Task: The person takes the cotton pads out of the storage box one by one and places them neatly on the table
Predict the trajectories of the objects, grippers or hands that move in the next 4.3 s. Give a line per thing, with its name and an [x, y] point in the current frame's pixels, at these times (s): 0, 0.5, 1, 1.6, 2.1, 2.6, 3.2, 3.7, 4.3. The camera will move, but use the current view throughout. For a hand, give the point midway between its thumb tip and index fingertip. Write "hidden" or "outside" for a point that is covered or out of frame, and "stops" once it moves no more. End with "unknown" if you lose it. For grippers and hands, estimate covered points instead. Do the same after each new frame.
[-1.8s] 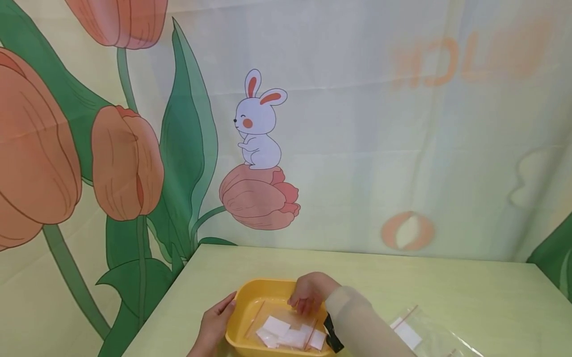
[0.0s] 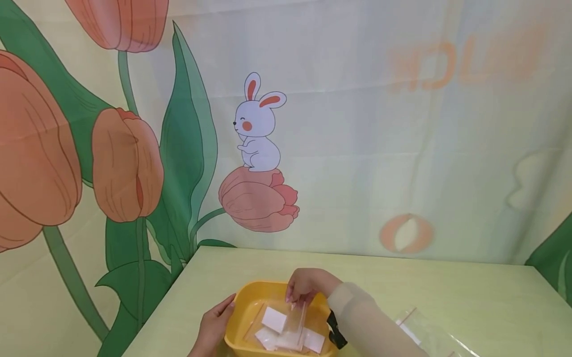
clear zip bag with white cotton pad: [285, 323] [290, 312] [301, 303] [322, 300] [352, 299] [386, 303] [420, 319] [432, 327] [440, 329]
right hand: [282, 290] [287, 282] [299, 275] [318, 273] [346, 276] [377, 282] [406, 295] [415, 298] [423, 301]

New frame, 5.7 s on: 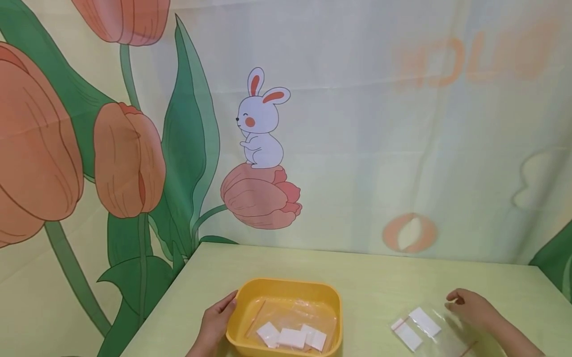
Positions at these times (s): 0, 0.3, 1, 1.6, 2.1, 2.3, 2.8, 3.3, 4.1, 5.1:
right hand: [421, 289] [407, 274] [357, 262] [319, 267] [297, 268] [290, 270] [279, 275] [276, 280] [278, 291] [298, 302]

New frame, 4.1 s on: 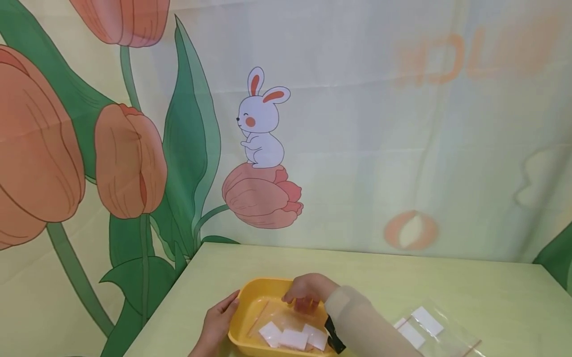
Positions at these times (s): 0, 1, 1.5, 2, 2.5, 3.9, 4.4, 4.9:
large clear zip bag with white cotton pad: [290, 325] [291, 327] [289, 328] [288, 322] [292, 313] [324, 296] [361, 301] [395, 300]
right hand: [280, 290] [300, 301] [296, 299] [293, 292] [291, 285] [332, 273] [364, 278] [396, 282]

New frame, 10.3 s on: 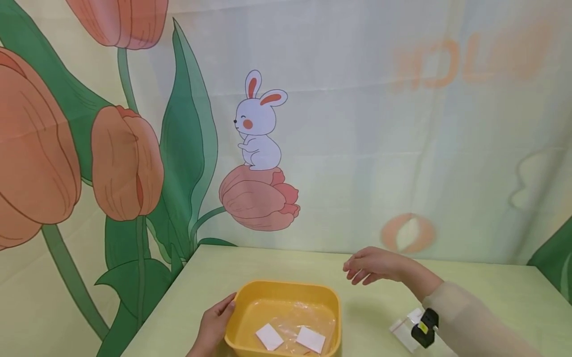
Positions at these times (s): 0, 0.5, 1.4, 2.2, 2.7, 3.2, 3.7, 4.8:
clear zip bag with white cotton pad: [302, 330] [302, 330] [302, 330] [303, 332] [302, 332] [296, 327] [297, 323] [298, 308]
right hand: [332, 260] [305, 266] [291, 281] [298, 299] [299, 297] [284, 293] [285, 288] [286, 273]

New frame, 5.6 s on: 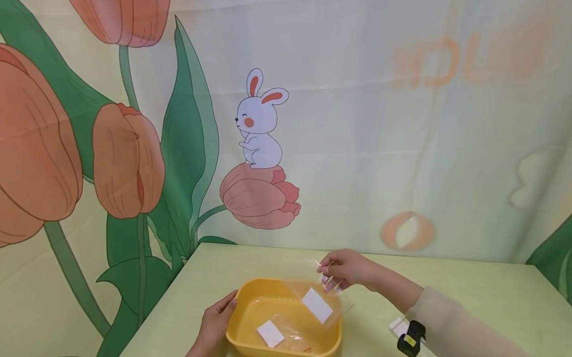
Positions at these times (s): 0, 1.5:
clear zip bag with white cotton pad: [318, 297] [435, 301]
right hand: [310, 262] [413, 266]

